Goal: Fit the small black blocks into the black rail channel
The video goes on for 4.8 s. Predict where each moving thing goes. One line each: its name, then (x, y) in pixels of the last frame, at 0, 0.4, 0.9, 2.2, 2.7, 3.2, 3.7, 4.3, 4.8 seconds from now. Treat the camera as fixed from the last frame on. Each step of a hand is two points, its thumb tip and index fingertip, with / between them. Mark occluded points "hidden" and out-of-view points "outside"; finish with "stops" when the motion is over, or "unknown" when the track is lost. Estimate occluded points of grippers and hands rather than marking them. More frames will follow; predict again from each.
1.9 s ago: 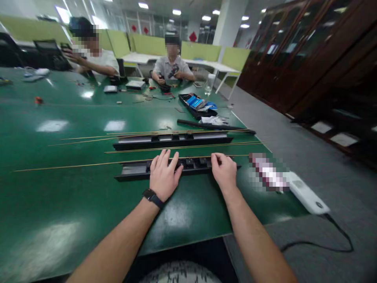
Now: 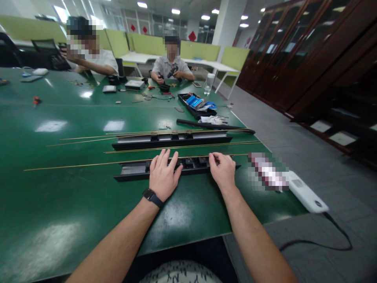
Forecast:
long thin brass rod: (136, 161) (138, 161) (141, 161) (146, 160) stops

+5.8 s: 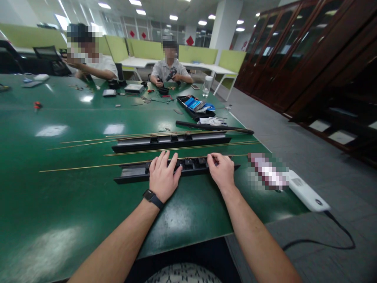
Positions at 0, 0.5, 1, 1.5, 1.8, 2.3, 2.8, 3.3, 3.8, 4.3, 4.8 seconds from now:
long thin brass rod: (144, 162) (146, 161) (146, 163) (146, 162) (148, 162) (149, 162) (153, 161) (154, 162) (156, 161) (160, 161) (162, 160)
right hand: (209, 155)/(209, 157) (209, 155)/(209, 157) (211, 155)/(210, 157) (211, 155)/(210, 157) (212, 155)/(211, 157) (213, 154)/(212, 155) (217, 154)/(216, 158) (214, 155)/(212, 157) (213, 155)/(212, 155) (215, 154)/(215, 157) (216, 154)/(215, 158)

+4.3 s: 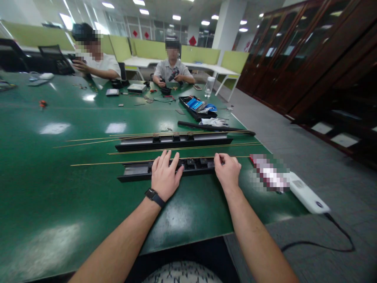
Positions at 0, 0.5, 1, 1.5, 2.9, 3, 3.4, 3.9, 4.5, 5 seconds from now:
long thin brass rod: (161, 160) (164, 160) (164, 160) (167, 160) (171, 159) (171, 159) (174, 159) (176, 159) (179, 159) (179, 159)

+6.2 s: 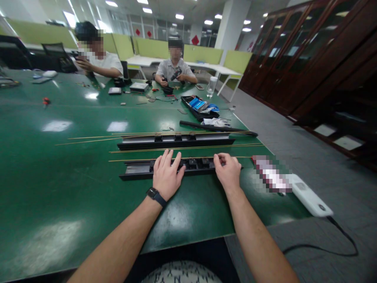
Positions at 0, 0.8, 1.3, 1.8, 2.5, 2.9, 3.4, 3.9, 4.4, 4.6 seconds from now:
long thin brass rod: (184, 158) (187, 158) (187, 158) (189, 158) stops

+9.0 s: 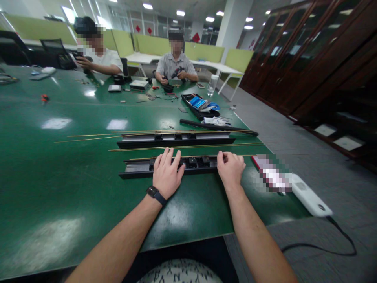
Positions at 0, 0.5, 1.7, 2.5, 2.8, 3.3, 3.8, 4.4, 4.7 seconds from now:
right hand: (221, 153)/(220, 157) (219, 153)/(218, 157) (214, 154)/(220, 156) stops

